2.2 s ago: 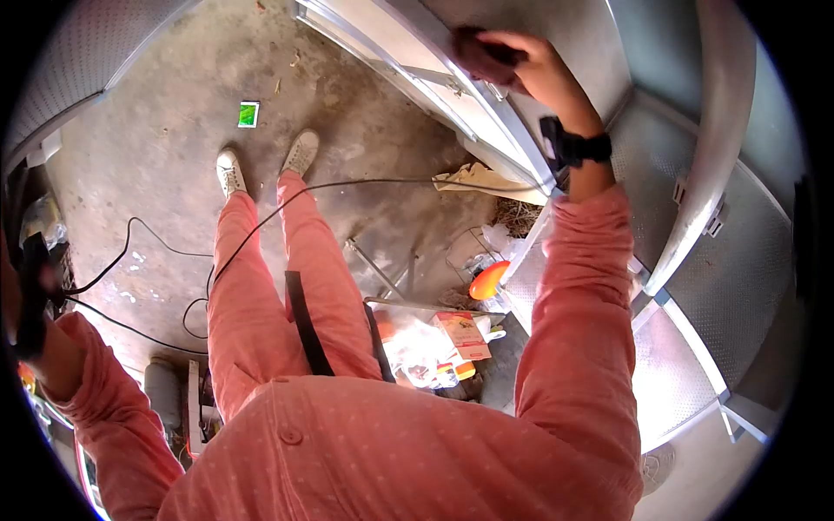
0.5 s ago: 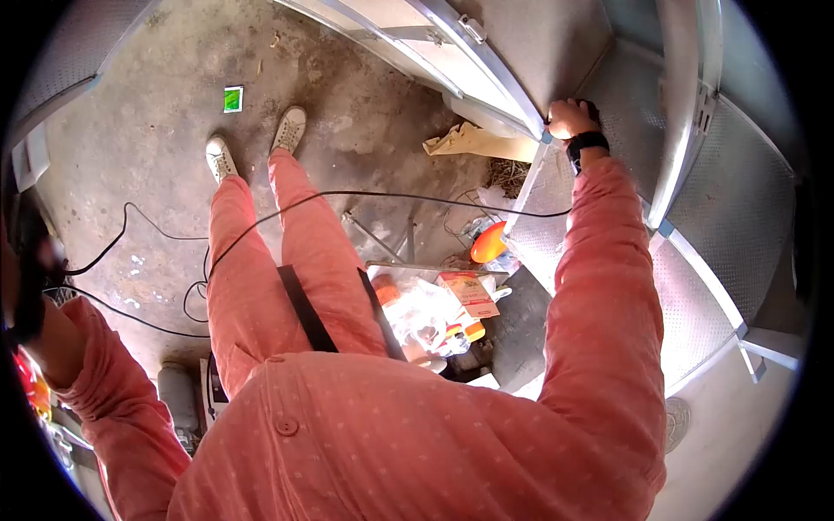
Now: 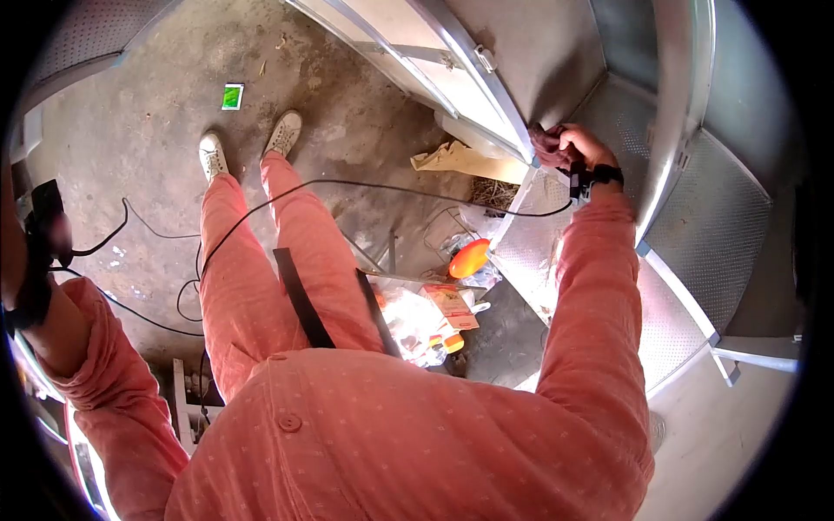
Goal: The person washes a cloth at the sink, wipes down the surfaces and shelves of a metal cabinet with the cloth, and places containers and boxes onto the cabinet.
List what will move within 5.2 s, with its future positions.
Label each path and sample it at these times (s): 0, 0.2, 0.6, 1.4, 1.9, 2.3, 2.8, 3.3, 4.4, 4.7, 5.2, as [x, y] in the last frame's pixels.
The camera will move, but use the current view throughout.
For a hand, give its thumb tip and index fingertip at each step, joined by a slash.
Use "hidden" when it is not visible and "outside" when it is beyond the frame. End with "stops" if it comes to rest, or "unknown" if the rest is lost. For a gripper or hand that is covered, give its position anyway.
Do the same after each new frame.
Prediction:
dark maroon cloth: hidden hidden [574, 141] [504, 158] [126, 425] [99, 461] [111, 461] [110, 469] hidden hidden hidden

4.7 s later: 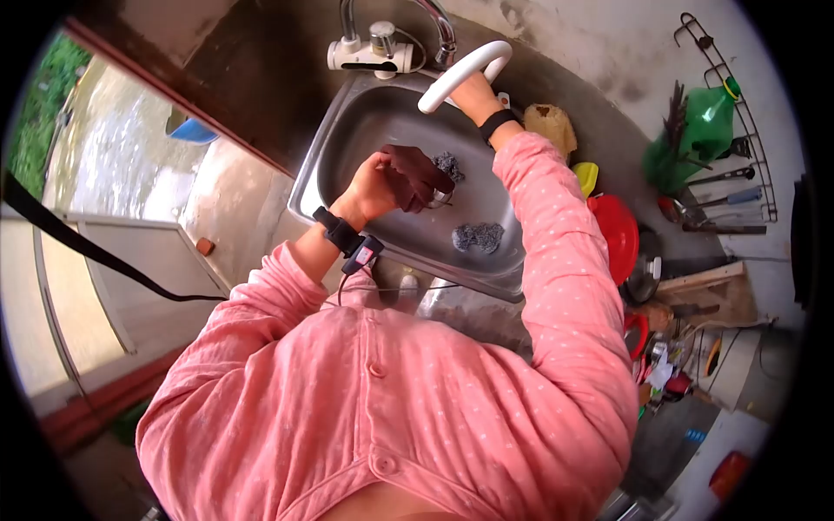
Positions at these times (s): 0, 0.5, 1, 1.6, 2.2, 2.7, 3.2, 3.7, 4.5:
dark maroon cloth: [414, 176] [399, 174] [398, 167] [398, 179] [404, 174] [413, 141] [406, 173] [414, 182] [393, 174]
left hand: [391, 158]/[415, 161] [405, 158]/[410, 162] [384, 140]/[399, 162] [399, 161]/[408, 163] [398, 156]/[411, 160] [415, 159]/[434, 167] [415, 158]/[418, 162] [426, 111]/[418, 94] [420, 114]/[410, 125]
right hand: [449, 86]/[449, 82] [434, 171]/[440, 152] [406, 172]/[419, 156] [455, 117]/[444, 86] [440, 143]/[454, 133] [406, 145]/[411, 146] [406, 156]/[405, 156] [414, 167]/[418, 166] [410, 166]/[418, 160]

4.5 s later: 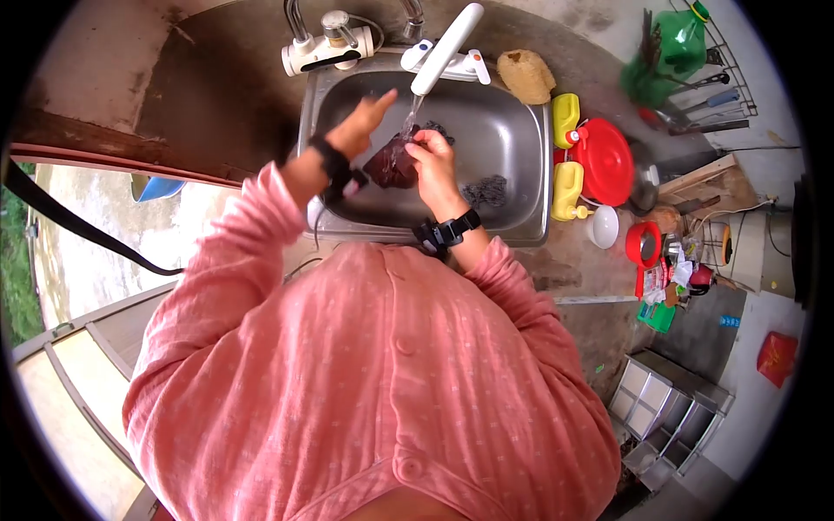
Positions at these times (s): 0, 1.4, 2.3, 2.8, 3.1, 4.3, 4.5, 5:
dark maroon cloth: [394, 162] [392, 148] [399, 150] [390, 138] [400, 160] [410, 162] [405, 155] [395, 152]
left hand: [399, 94]/[389, 107] [396, 147]/[399, 138] [374, 121]/[374, 118] [347, 118]/[352, 124] [386, 133]/[407, 144] [425, 184]/[420, 183] [421, 170]/[406, 172] [389, 144]/[398, 149]
right hand: [409, 149]/[414, 141] [417, 141]/[418, 141] [449, 162]/[448, 136] [414, 136]/[415, 131] [407, 150]/[406, 146] [402, 143]/[408, 146] [402, 138]/[407, 140] [421, 148]/[410, 147]

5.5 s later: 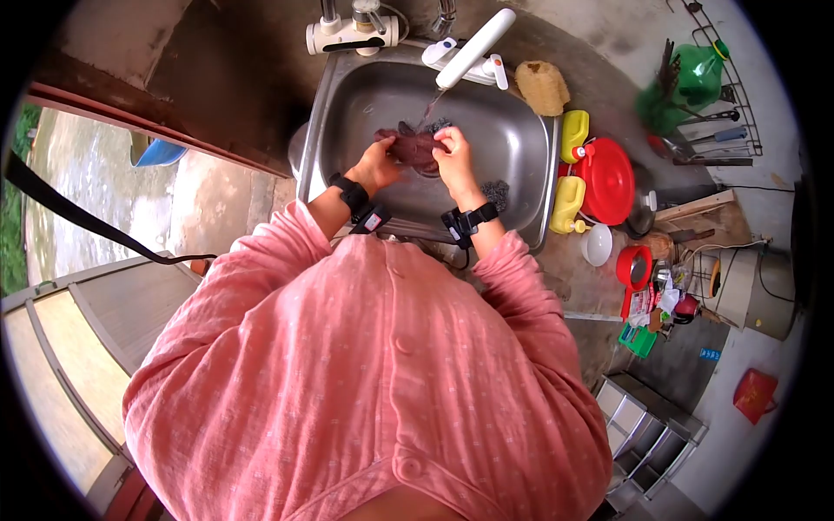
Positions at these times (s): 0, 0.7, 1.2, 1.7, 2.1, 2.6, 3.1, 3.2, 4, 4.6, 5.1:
dark maroon cloth: [413, 148] [420, 152] [413, 141] [422, 146] [422, 142] [420, 139] [419, 153] [405, 151] [411, 131] [416, 133] [414, 175]
left hand: [396, 135]/[413, 133] [414, 124]/[432, 141] [429, 164]/[424, 159] [427, 148]/[432, 151] [437, 176]/[430, 178] [406, 129]/[404, 140] [389, 128]/[396, 138] [397, 123]/[407, 135] [417, 68]/[419, 59] [422, 66]/[417, 82] [412, 143]/[423, 158]
right hand: [432, 153]/[432, 138] [428, 125]/[417, 128] [412, 126]/[415, 129] [427, 127]/[417, 119] [410, 145]/[414, 141] [439, 124]/[436, 132] [448, 151]/[457, 132] [424, 165]/[432, 128] [405, 145]/[407, 122] [427, 142]/[425, 125] [432, 184]/[425, 172]

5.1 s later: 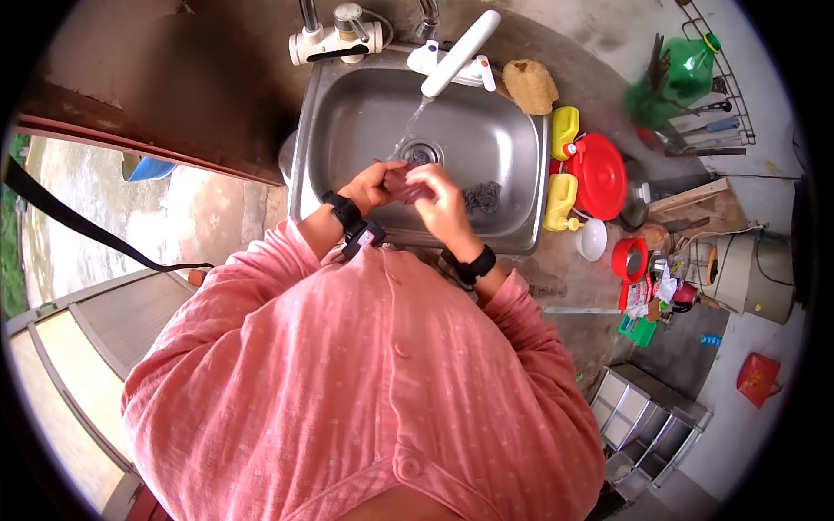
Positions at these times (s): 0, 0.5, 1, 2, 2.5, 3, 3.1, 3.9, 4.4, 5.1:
dark maroon cloth: [404, 182] [427, 170] [409, 149] [407, 159] [393, 135] [385, 132] [386, 145] [386, 172] [438, 263] [498, 375]
left hand: [401, 150]/[413, 164] [428, 155]/[435, 166] [419, 182]/[413, 171] [414, 175]/[415, 173] [396, 161]/[388, 160] [389, 152]/[381, 155] [386, 162]/[380, 164] [391, 176]/[382, 171] [379, 176]/[369, 174] [496, 375]/[498, 369]
right hand: [422, 192]/[415, 181] [444, 143]/[420, 140] [413, 133]/[411, 135] [410, 149]/[388, 133] [399, 141]/[399, 138] [408, 151]/[398, 129] [400, 156]/[387, 145] [385, 159]/[389, 153] [386, 175]/[383, 163] [507, 394]/[525, 367]

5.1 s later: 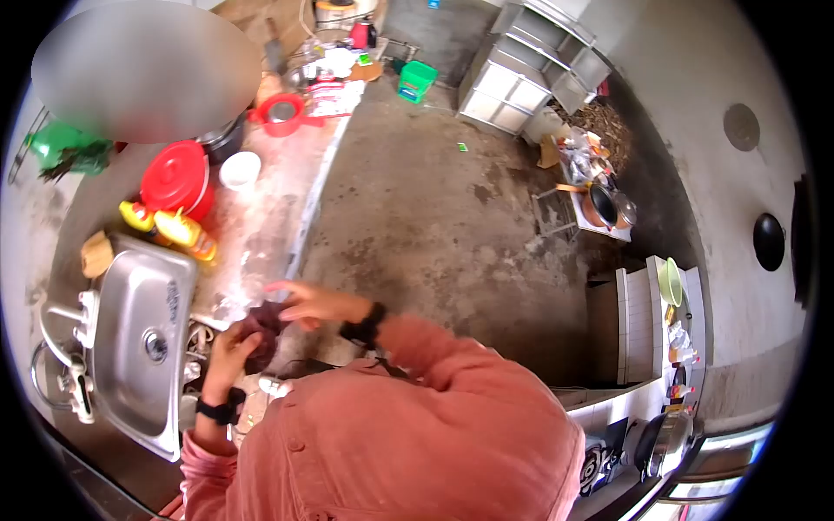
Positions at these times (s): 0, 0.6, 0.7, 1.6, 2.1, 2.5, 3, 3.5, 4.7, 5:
dark maroon cloth: [261, 333] [477, 235] [488, 210] [545, 105] [524, 87] [525, 89] [518, 68] [493, 67] [537, 83] [541, 88]
left hand: [257, 337]/[259, 331] [474, 224]/[473, 226] [485, 203]/[482, 199] [534, 82]/[540, 91] [517, 77]/[515, 81] [514, 79]/[513, 80] [507, 65]/[504, 62] [499, 68]/[499, 63] [503, 75]/[499, 66] [501, 75]/[498, 66]
right hand: [285, 322]/[267, 293] [487, 239]/[480, 236] [490, 223]/[486, 219] [539, 115]/[539, 110] [536, 91]/[529, 92] [541, 96]/[535, 95] [526, 65]/[528, 63] [488, 66]/[484, 60] [534, 78]/[534, 77] [540, 87]/[541, 87]

